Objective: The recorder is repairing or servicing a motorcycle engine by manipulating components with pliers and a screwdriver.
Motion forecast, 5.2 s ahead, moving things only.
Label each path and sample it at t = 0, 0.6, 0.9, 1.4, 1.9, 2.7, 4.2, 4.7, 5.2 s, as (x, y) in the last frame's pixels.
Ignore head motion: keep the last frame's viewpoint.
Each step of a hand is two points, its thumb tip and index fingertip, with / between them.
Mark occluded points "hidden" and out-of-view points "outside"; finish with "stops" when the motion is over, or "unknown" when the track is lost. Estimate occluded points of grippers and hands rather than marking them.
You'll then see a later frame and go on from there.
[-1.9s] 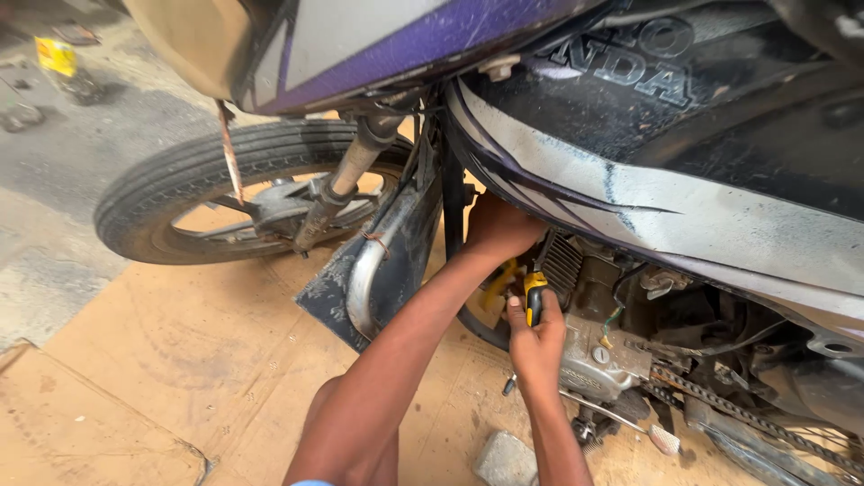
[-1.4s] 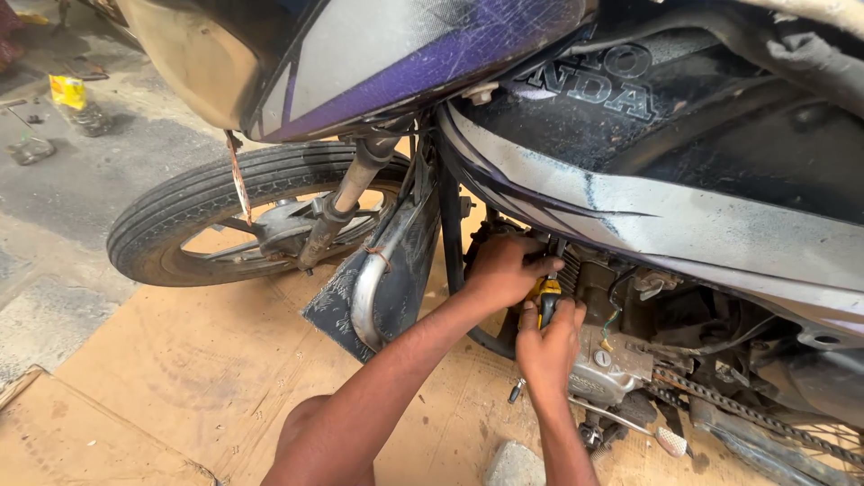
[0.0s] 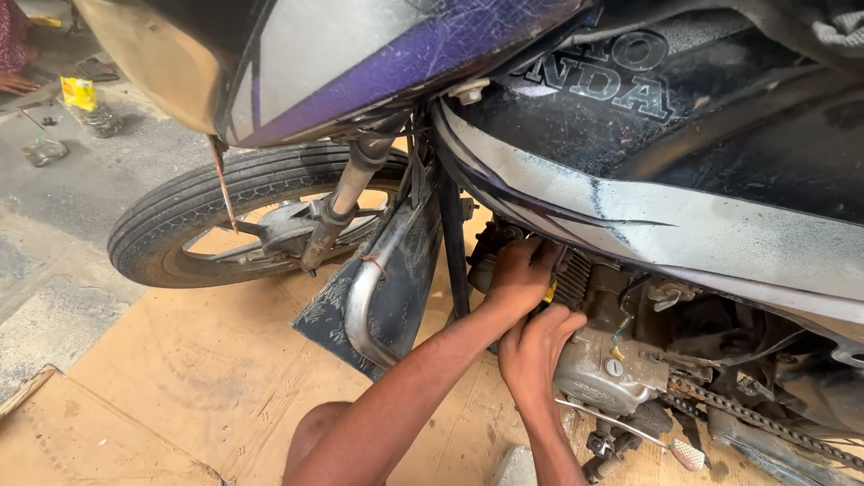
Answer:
yellow and black pliers: (548, 293) (551, 290) (542, 304) (528, 329) (524, 332) stops
left hand: (560, 241)/(559, 258) (566, 243)/(566, 258) (565, 240)/(564, 255) (565, 241)/(565, 263) (564, 243)/(560, 260) (561, 249)/(558, 264) (560, 251)/(555, 274) stops
right hand: (524, 321)/(541, 318) (521, 314)/(540, 316) (507, 318)/(542, 312) (586, 293)/(593, 277) (590, 242)/(597, 235) (582, 288)/(608, 270) (584, 319)/(589, 326) (584, 323)/(590, 331) (595, 314)/(603, 324)

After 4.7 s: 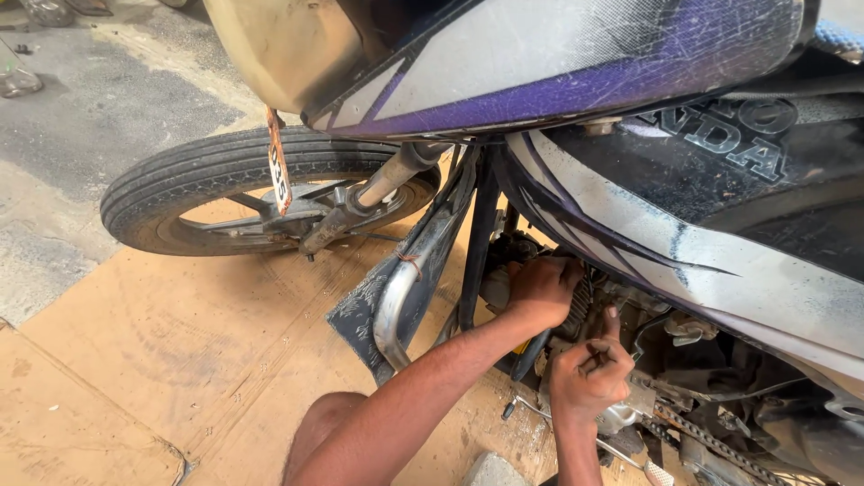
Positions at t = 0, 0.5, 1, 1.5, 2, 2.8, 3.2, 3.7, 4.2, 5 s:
yellow and black pliers: (535, 343) (529, 339) hidden hidden hidden hidden (549, 313) (557, 311) (556, 302) (561, 300)
left hand: (581, 262)/(573, 283) (578, 264)/(570, 286) (565, 271)/(553, 279) (570, 265)/(559, 280) (570, 259)/(557, 279) (578, 253)/(565, 265) (577, 249)/(568, 245) (567, 254)/(563, 243) (574, 257)/(562, 252) (576, 266)/(573, 265)
right hand: (599, 335)/(607, 344) (610, 328)/(619, 339) (621, 284)/(640, 282) (629, 275)/(627, 272) (616, 265)/(629, 263) (523, 324)/(552, 324) (533, 322)/(549, 324) (544, 318)/(568, 318) (541, 314)/(558, 313) (547, 304)/(559, 309)

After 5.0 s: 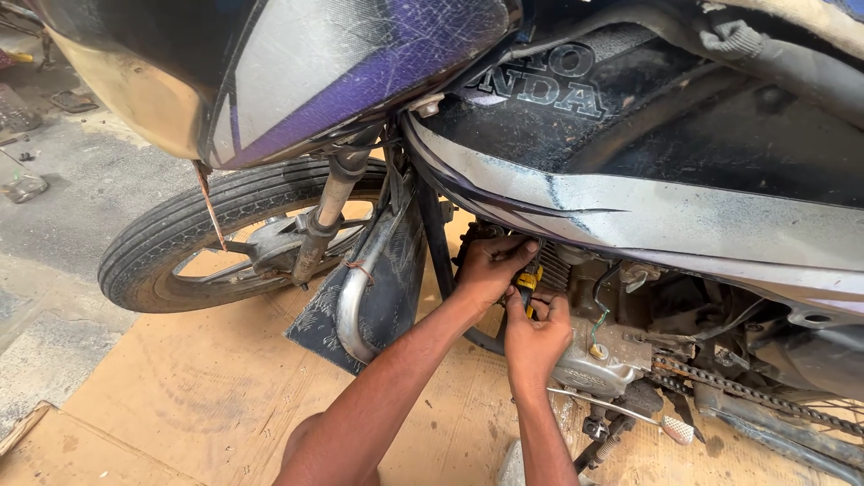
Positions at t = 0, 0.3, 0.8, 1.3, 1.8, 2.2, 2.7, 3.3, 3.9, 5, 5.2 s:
yellow and black pliers: (528, 283) (528, 283) (525, 284) (524, 287) (510, 300) (512, 295) (514, 300) (518, 299) (525, 295) (523, 306) (521, 304)
left hand: (535, 248)/(535, 247) (533, 242)/(533, 239) (532, 245)/(530, 238) (531, 242)/(530, 240) (536, 239)/(532, 238) (537, 236)/(532, 235) (537, 238)/(532, 231) (531, 232)/(530, 234) (531, 232)/(528, 234) (538, 237)/(538, 235) (535, 233)/(534, 227)
right hand: (515, 291)/(528, 293) (514, 291)/(528, 289) (512, 292)/(524, 293) (510, 294)/(522, 293) (512, 289)/(518, 289) (514, 292)/(515, 286) (522, 292)/(522, 289) (527, 290)/(524, 284) (534, 288)/(545, 283) (508, 309)/(530, 295) (508, 306)/(531, 293)

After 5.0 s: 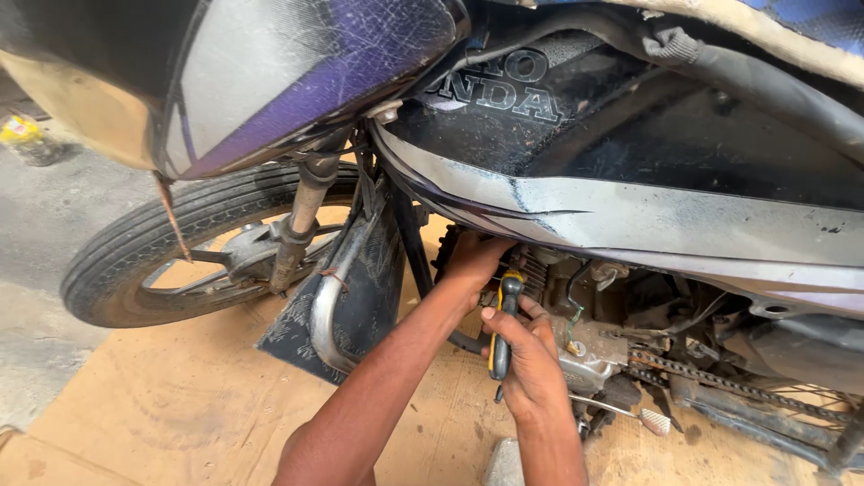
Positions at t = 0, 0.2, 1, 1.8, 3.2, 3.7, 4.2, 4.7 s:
left hand: (518, 238)/(519, 236) (515, 234)/(514, 228) (511, 228)/(510, 219) (509, 233)/(512, 228) stops
right hand: (489, 313)/(513, 296) (488, 309)/(513, 294) (540, 251)/(547, 233) (547, 247)/(546, 235) (534, 255)/(541, 233) (533, 265)/(548, 236) (538, 268)/(561, 253) (537, 257)/(548, 269)

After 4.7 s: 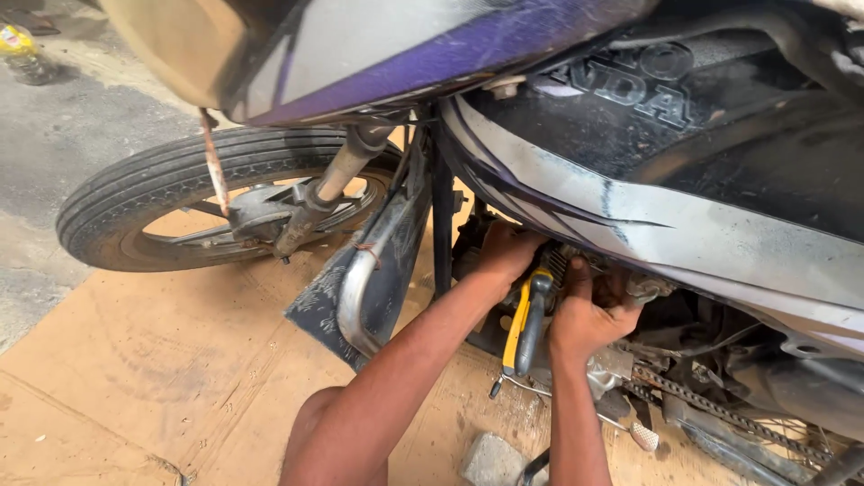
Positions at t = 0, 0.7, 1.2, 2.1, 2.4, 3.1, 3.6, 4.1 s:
yellow and black pliers: (532, 302) (529, 304) (525, 303) (517, 302) (501, 303) (496, 310) (516, 322) (481, 338)
left hand: (548, 233)/(546, 226) (544, 236)/(542, 224) (547, 236)/(544, 235) (550, 240)/(549, 237) (545, 237)/(546, 248) (531, 218)/(522, 241) (533, 220)/(531, 234) (520, 233)/(504, 233)
right hand: (576, 262)/(586, 276) (565, 296)/(582, 264) (562, 305)/(578, 272) (575, 284)/(594, 266) (591, 258)/(591, 254) (578, 258)/(594, 254) (536, 316)/(553, 296) (454, 360)/(480, 309)

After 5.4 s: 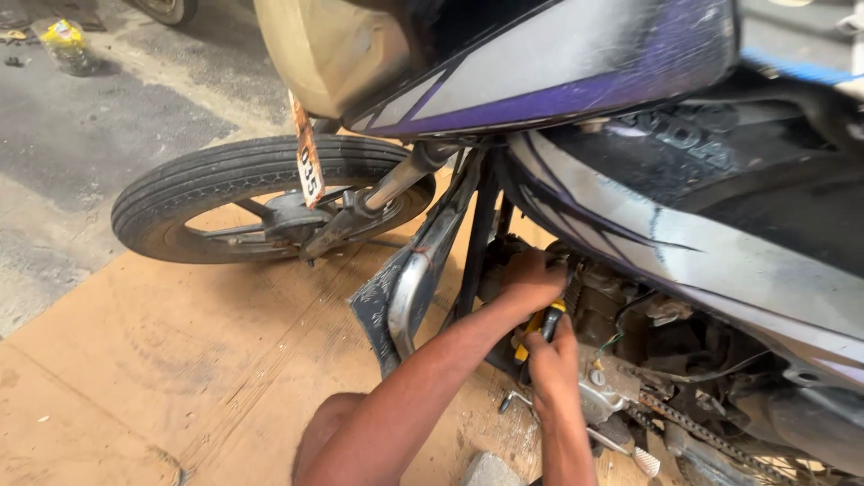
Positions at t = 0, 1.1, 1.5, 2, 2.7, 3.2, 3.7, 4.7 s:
left hand: (561, 265)/(548, 270) (570, 265)/(556, 267) (573, 264)/(553, 273) (574, 265)/(558, 266) (568, 260)/(557, 264) (574, 254)/(562, 263) (571, 248)/(560, 259) (578, 257)/(570, 262)
right hand: (530, 333)/(542, 305) (517, 333)/(538, 304) (522, 337)/(534, 310) (533, 340)/(542, 311) (537, 323)/(535, 313) (545, 308)/(538, 311) (547, 313)/(555, 313) (603, 262)/(609, 255)

